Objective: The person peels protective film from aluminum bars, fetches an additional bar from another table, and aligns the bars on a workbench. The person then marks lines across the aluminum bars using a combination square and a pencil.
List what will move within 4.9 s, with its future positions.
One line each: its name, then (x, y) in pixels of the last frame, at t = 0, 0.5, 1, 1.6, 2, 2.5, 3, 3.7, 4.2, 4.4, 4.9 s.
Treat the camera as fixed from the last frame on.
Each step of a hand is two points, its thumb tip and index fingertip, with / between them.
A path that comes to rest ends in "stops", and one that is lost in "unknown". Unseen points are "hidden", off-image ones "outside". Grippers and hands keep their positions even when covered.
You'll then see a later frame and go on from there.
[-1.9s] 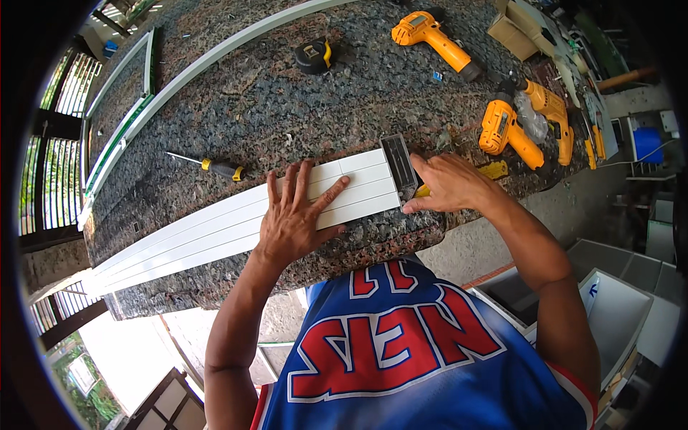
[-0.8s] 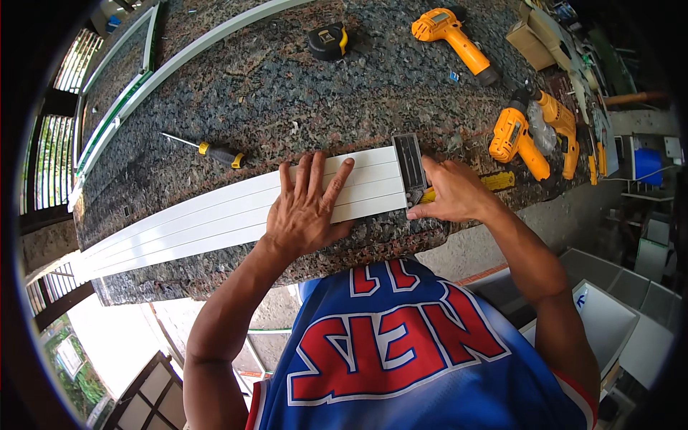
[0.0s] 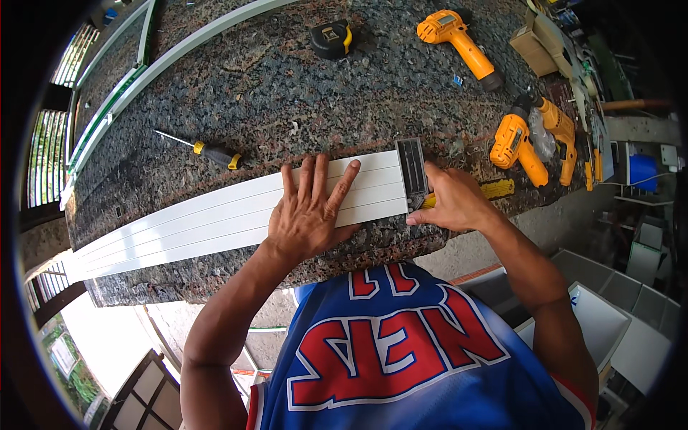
combination square with yellow blade: (430, 199) (430, 200) (432, 200) (443, 168) (373, 91) (376, 92) (374, 91) (238, 103) (318, 201) (338, 187) (343, 180)
left hand: (354, 226)/(355, 160) (355, 226)/(349, 157) (359, 225)/(350, 156) (349, 225)/(341, 152) (346, 221)/(338, 147) (350, 220)/(341, 146) (339, 107)/(354, 77) (203, 164)/(204, 116) (276, 146)/(288, 132) (312, 140)/(321, 128) (315, 132)/(316, 115)
right hand: (413, 219)/(422, 177) (413, 220)/(422, 179) (415, 219)/(424, 180) (418, 193)/(434, 153) (360, 117)/(366, 68) (387, 213)/(375, 142) (390, 207)/(373, 138) stops

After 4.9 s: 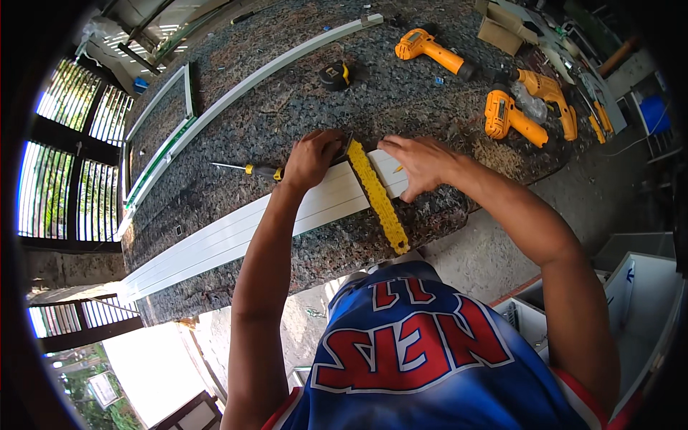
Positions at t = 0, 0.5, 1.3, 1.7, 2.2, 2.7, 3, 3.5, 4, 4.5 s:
left hand: (340, 145)/(339, 134) (349, 224)/(347, 151) (345, 218)/(357, 157) stops

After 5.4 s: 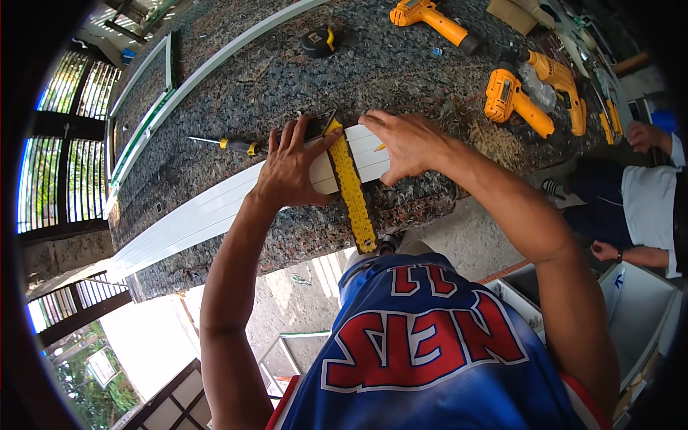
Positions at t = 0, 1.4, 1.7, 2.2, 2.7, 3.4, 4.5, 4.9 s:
short yellow pencil: (382, 146) (379, 152) (370, 149) (370, 148) (367, 146) (355, 143) stops
right hand: (392, 177)/(367, 116) (379, 159)/(378, 150) (370, 154)/(376, 144) (371, 150)/(375, 141) (367, 151)/(373, 142) (357, 150)/(360, 136) (360, 148)/(365, 140) (387, 214)/(387, 207)

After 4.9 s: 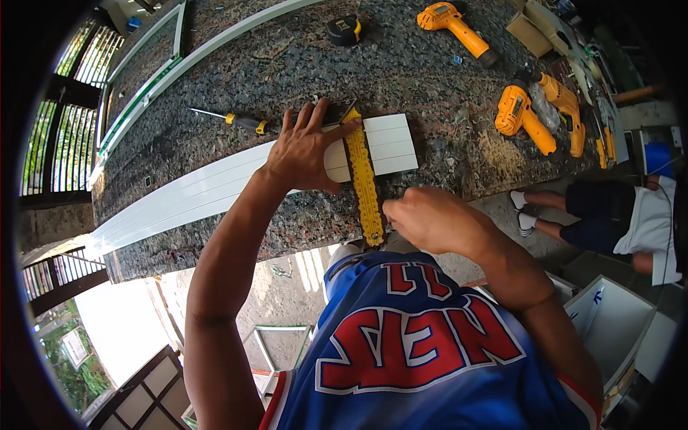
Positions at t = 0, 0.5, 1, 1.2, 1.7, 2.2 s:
short yellow pencil: (378, 136) (379, 140) (375, 133) (384, 128) (408, 113) (373, 105)
left hand: (330, 185)/(357, 120) (330, 183)/(357, 119) (330, 183)/(356, 119) (331, 182)/(360, 118) (330, 184)/(358, 119) (331, 167)/(350, 110)
right hand: (398, 209)/(398, 202) (380, 143)/(386, 138) (383, 141)/(382, 127) (384, 149)/(379, 134) (405, 136)/(403, 102) (396, 172)/(374, 106)

